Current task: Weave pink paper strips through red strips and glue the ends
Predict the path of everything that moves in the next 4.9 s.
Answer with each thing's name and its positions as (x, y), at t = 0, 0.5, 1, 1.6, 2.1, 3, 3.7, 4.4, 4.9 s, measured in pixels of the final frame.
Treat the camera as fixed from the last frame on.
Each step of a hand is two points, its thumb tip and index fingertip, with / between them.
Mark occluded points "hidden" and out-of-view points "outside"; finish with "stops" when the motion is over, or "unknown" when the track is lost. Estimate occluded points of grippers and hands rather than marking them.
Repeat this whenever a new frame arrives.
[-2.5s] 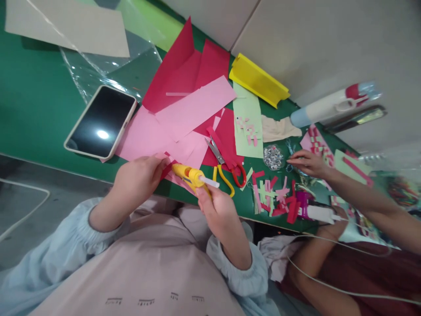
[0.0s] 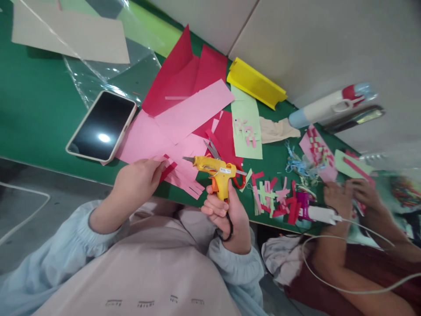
yellow hot glue gun: (217, 172) (209, 177) (197, 180) (193, 178) (189, 179) (196, 180) (220, 174) (225, 182) (221, 185)
right hand: (229, 175)/(210, 193) (220, 183)/(211, 205) (204, 189)/(199, 203) (199, 190)/(197, 203) (198, 191)/(198, 205) (200, 192)/(197, 204) (224, 188)/(217, 205) (235, 190)/(215, 202) (237, 189)/(211, 206)

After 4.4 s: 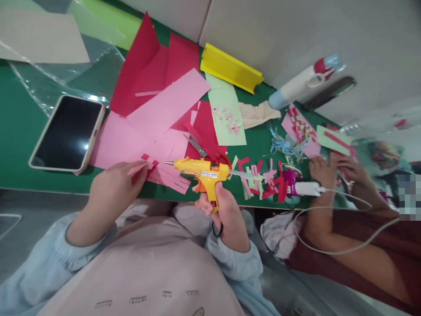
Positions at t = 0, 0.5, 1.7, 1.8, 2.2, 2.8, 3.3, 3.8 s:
yellow hot glue gun: (206, 173) (202, 177) (195, 180) (195, 180) (196, 179) (206, 176) (211, 174) (195, 176)
left hand: (148, 168)/(145, 165) (147, 167)/(142, 164) (146, 166)/(143, 161) (146, 166)/(143, 161) (147, 166)/(143, 161) (145, 165)/(143, 162) (146, 166)/(144, 162) (137, 164)/(135, 164)
right hand: (216, 179)/(200, 194) (218, 178)/(195, 199) (205, 189)/(195, 203) (205, 188)/(195, 203) (206, 188)/(196, 202) (219, 182)/(203, 200) (228, 181)/(209, 202) (205, 184)/(196, 199)

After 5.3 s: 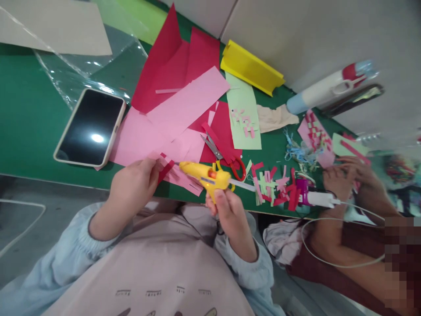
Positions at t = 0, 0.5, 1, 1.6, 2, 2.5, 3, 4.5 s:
yellow hot glue gun: (209, 176) (241, 175) (236, 176) (220, 171) (215, 170) (224, 173) (227, 160) (230, 155)
woven pink and red paper strips: (164, 163) (165, 164) (165, 164) (165, 164) (165, 164) (166, 165) (161, 163) (162, 175)
left hand: (158, 165)/(155, 165) (166, 173)/(167, 166) (159, 177)/(165, 171) (160, 177)/(174, 167) (160, 180)/(173, 169) (157, 178)/(169, 166) (149, 162)/(152, 152) (168, 181)/(162, 177)
right hand: (215, 186)/(208, 199) (246, 184)/(231, 195) (246, 187)/(226, 195) (228, 179)/(209, 187) (222, 178)/(204, 186) (227, 184)/(217, 195) (230, 177)/(231, 162) (190, 179)/(187, 170)

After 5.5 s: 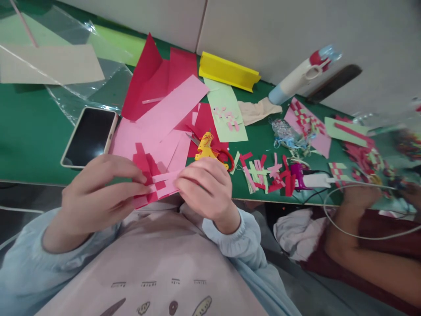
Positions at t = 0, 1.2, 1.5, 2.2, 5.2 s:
woven pink and red paper strips: (153, 184) (161, 164) (162, 166) (160, 169) (153, 162)
left hand: (146, 188)/(147, 195) (159, 166)/(158, 166) (162, 172)/(163, 171) (169, 177)/(164, 171) unknown
right hand: (182, 178)/(174, 187) (174, 164)/(177, 168) (173, 166)/(185, 172) (172, 168)/(188, 171) unknown

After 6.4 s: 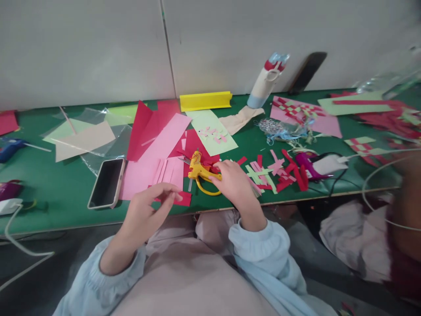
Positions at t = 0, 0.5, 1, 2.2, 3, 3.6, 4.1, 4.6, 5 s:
yellow hot glue gun: (199, 168) (211, 161) (245, 165) (248, 169) stops
woven pink and red paper strips: (164, 181) (164, 181) (164, 181) (164, 181) (147, 195) (147, 191) (138, 185) (149, 192) (152, 200)
scissors with red and yellow handles: (189, 163) (189, 163) (189, 163) (199, 169) (202, 182) (196, 190) (193, 185) (192, 172) (167, 172)
left hand: (174, 193)/(178, 193) (180, 191)/(183, 192) (194, 193)/(197, 194) (161, 198)/(162, 195) (155, 195)/(147, 193) (156, 193)/(149, 184) (152, 189)/(149, 188) (162, 194)/(163, 192) (166, 194)/(169, 197)
right hand: (211, 177)/(214, 170) (222, 170)/(223, 169) (253, 175)/(258, 172) (215, 180)/(211, 177) (204, 203)/(207, 186) (198, 213)/(199, 194) (195, 210)/(199, 198) (186, 194)/(195, 175) (174, 191)/(178, 173)

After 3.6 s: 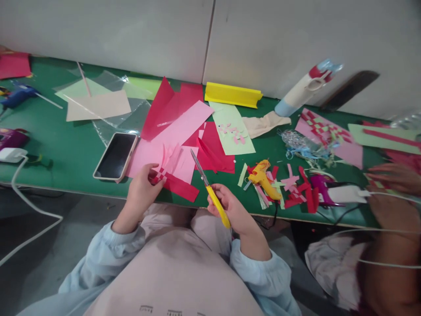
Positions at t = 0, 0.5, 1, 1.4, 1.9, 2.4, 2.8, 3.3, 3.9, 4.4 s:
woven pink and red paper strips: (160, 175) (160, 169) (171, 179) (172, 188) (174, 192) (175, 192) (174, 192) (168, 194) stops
scissors with red and yellow handles: (208, 186) (205, 179) (205, 166) (181, 162) (177, 166) (176, 166) (178, 169) (173, 173) (172, 173) (179, 168)
left hand: (165, 178)/(159, 167) (166, 174)/(161, 172) (176, 183)/(175, 180) (180, 183)/(180, 186) (182, 183)/(178, 190) (182, 185)/(178, 192) (184, 188)/(181, 185) (183, 192)/(182, 188) (183, 192)/(182, 191) (175, 192)/(177, 187)
right hand: (206, 209)/(209, 190) (207, 207)/(211, 194) (201, 188)/(213, 171) (188, 182)/(196, 164) (188, 184)/(194, 168) (185, 184)/(192, 168) (188, 186)/(194, 169) (187, 191)/(193, 173) (186, 192)/(196, 174) (188, 188)/(203, 173)

